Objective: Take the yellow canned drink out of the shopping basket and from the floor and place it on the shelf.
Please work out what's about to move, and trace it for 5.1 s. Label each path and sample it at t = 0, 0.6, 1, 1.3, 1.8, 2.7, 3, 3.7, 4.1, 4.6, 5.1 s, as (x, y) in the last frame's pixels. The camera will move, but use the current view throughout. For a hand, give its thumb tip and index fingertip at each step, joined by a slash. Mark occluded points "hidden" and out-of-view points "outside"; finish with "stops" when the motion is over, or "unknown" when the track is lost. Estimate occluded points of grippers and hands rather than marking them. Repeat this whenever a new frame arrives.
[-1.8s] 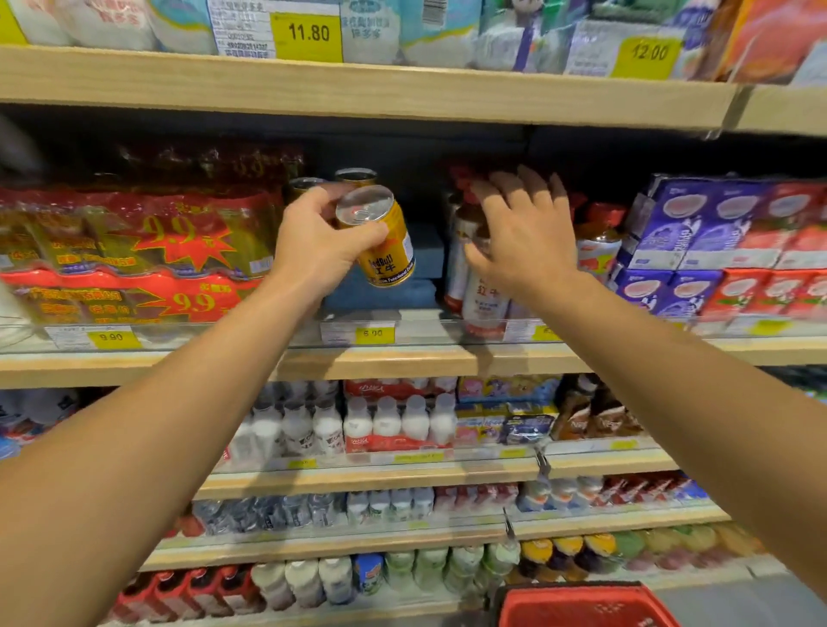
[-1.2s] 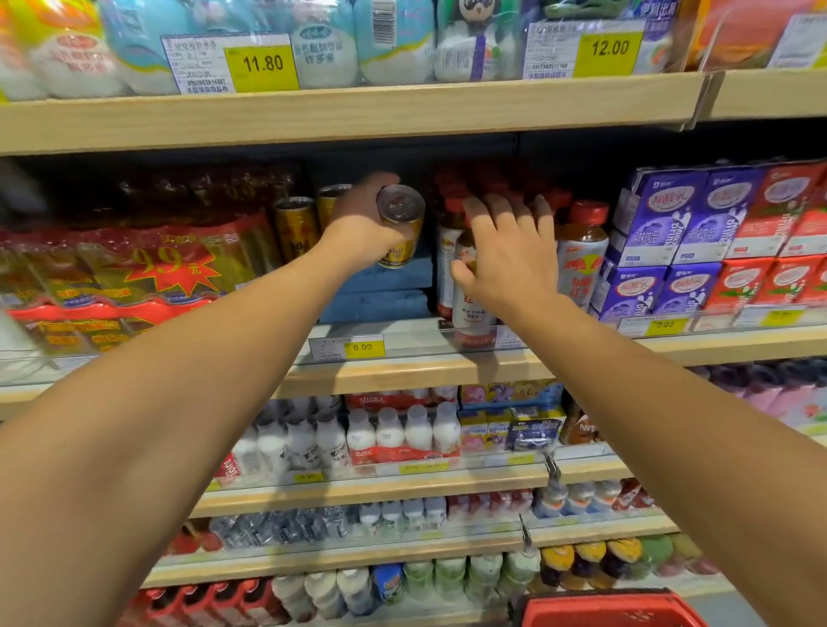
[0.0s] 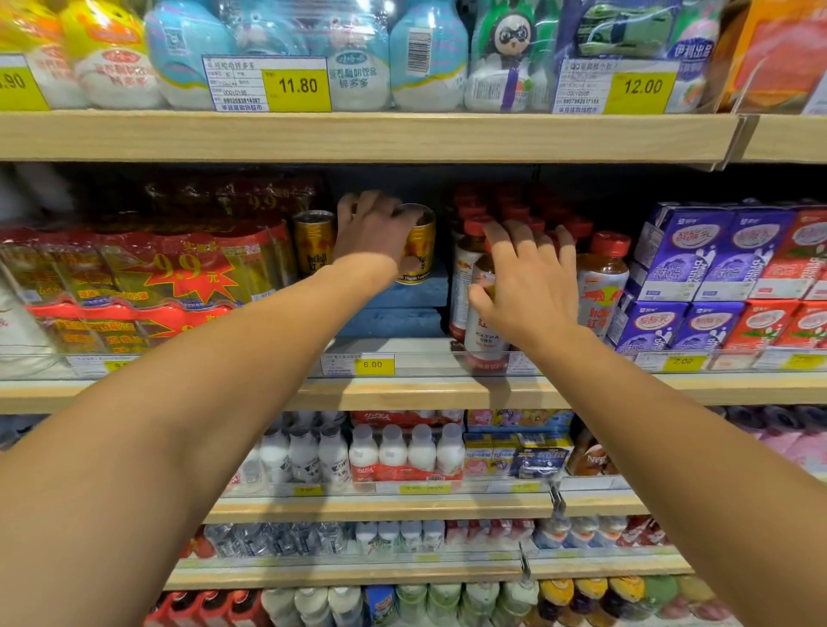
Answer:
left hand: (415, 256)/(417, 207) (415, 246)/(411, 206) (418, 251)/(414, 198) (402, 305)/(381, 264) (390, 459)/(367, 395) outside outside outside outside outside outside
right hand: (477, 283)/(495, 236) (477, 283)/(497, 233) (476, 281)/(493, 226) (462, 300)/(482, 245) (454, 457)/(473, 385) outside outside outside outside outside outside

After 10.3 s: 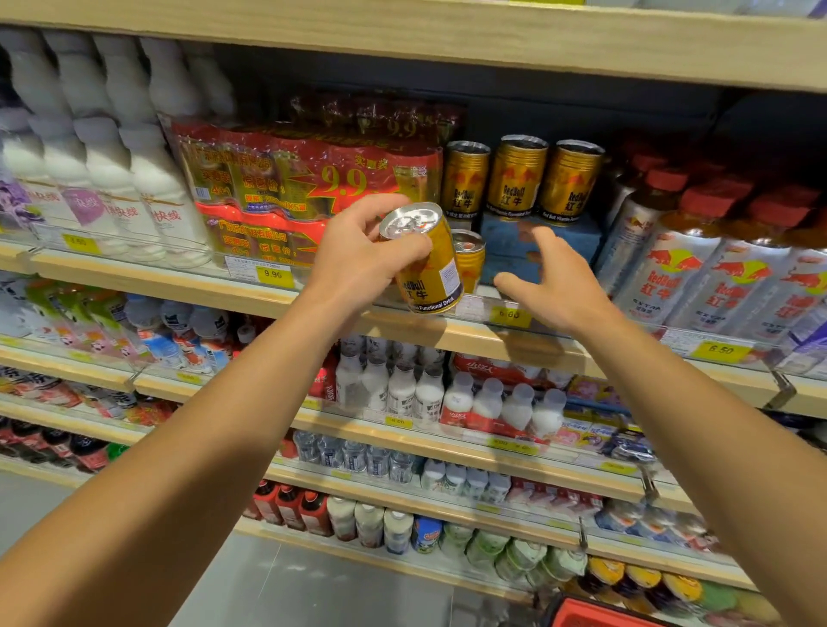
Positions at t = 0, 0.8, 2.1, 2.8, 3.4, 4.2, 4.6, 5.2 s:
yellow drink can: (423, 259) (531, 262) (524, 276) stops
left hand: (429, 242)/(415, 202) (567, 247)/(545, 240) (537, 270)/(529, 235) (438, 464)/(428, 399) outside outside outside outside
right hand: (493, 272)/(517, 228) (562, 314)/(580, 263) (550, 318)/(568, 274) (475, 469)/(499, 414) outside outside outside outside

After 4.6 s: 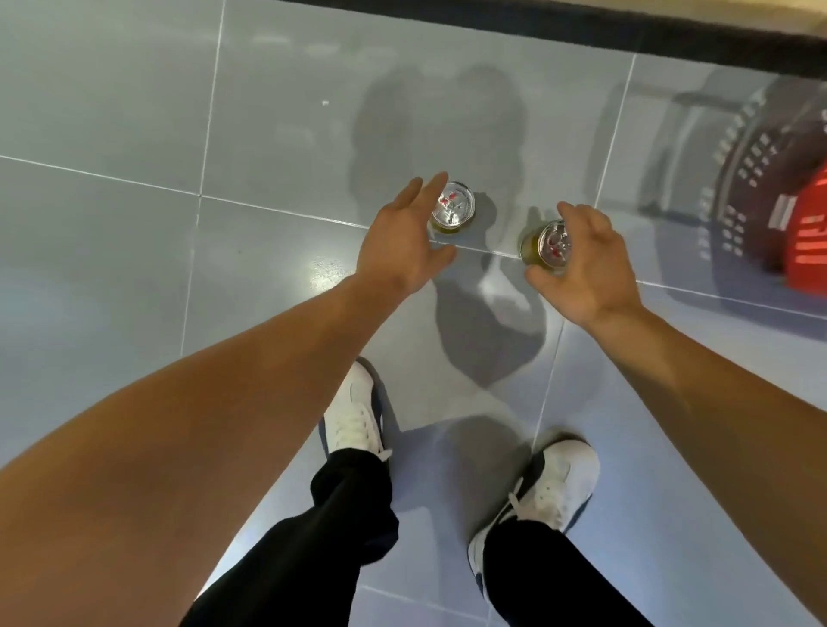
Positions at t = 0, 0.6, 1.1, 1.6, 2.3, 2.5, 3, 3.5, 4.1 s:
yellow drink can: (545, 246) (541, 244) outside hidden hidden hidden hidden hidden hidden
left hand: (452, 246)/(438, 172) (465, 230)/(449, 179) unknown

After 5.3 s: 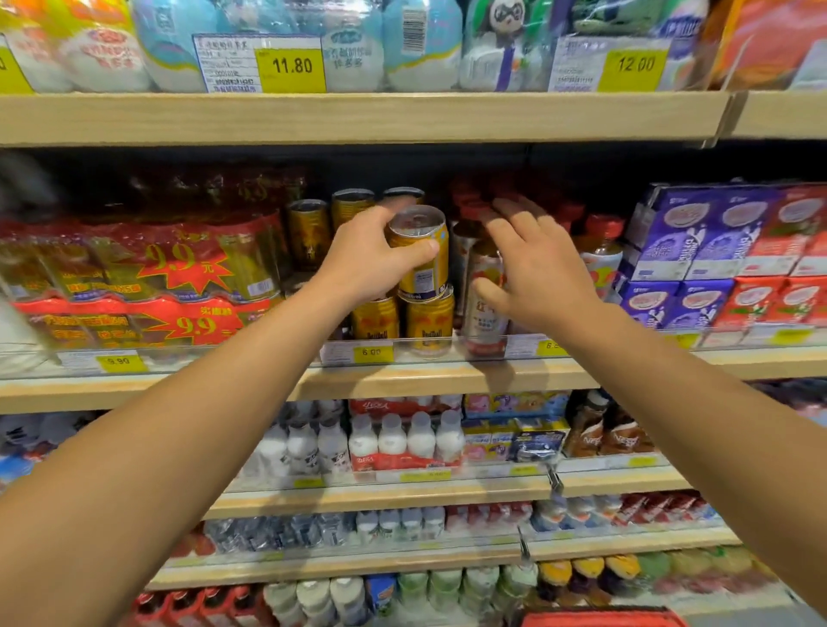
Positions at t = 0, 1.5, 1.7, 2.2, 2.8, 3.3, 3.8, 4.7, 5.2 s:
left hand: (436, 239)/(414, 202) (444, 242)/(433, 214) (442, 242)/(428, 204) (441, 243)/(417, 189) (459, 536)/(441, 440) outside outside outside outside
right hand: (478, 280)/(493, 226) (474, 281)/(488, 223) (472, 279)/(486, 221) (474, 279)/(488, 220) (510, 510)/(547, 418) outside outside outside outside

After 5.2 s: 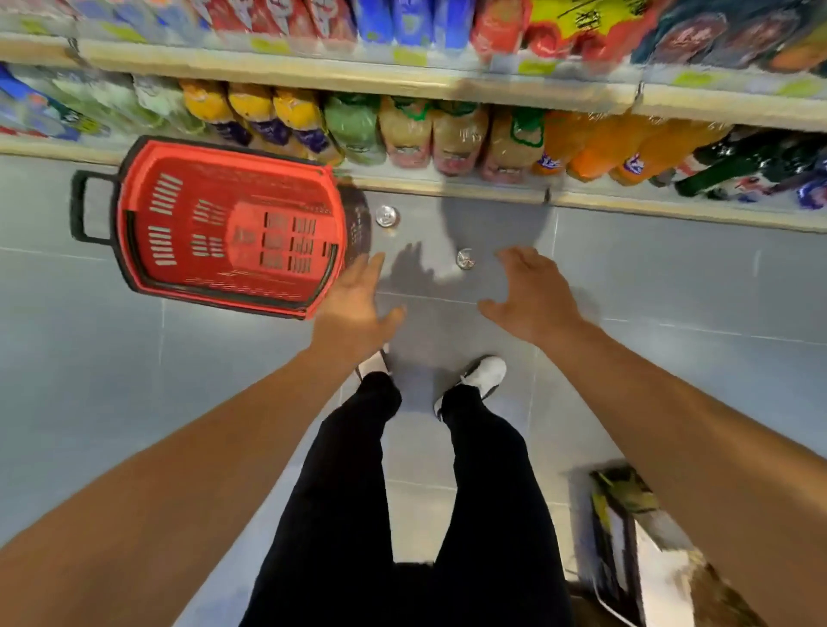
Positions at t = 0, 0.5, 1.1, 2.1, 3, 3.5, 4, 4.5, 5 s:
yellow drink can: (386, 217) (386, 217) (386, 217) (389, 236) outside hidden hidden hidden hidden
yellow drink can: (465, 259) (465, 259) (465, 259) (452, 251) outside hidden hidden hidden hidden
left hand: (402, 303)/(377, 251) (419, 285)/(401, 254) (405, 238)/(386, 215) (396, 235)/(387, 221) outside unknown
right hand: (479, 301)/(498, 253) (474, 291)/(487, 259) (456, 270)/(462, 242) (446, 249)/(464, 229) outside unknown

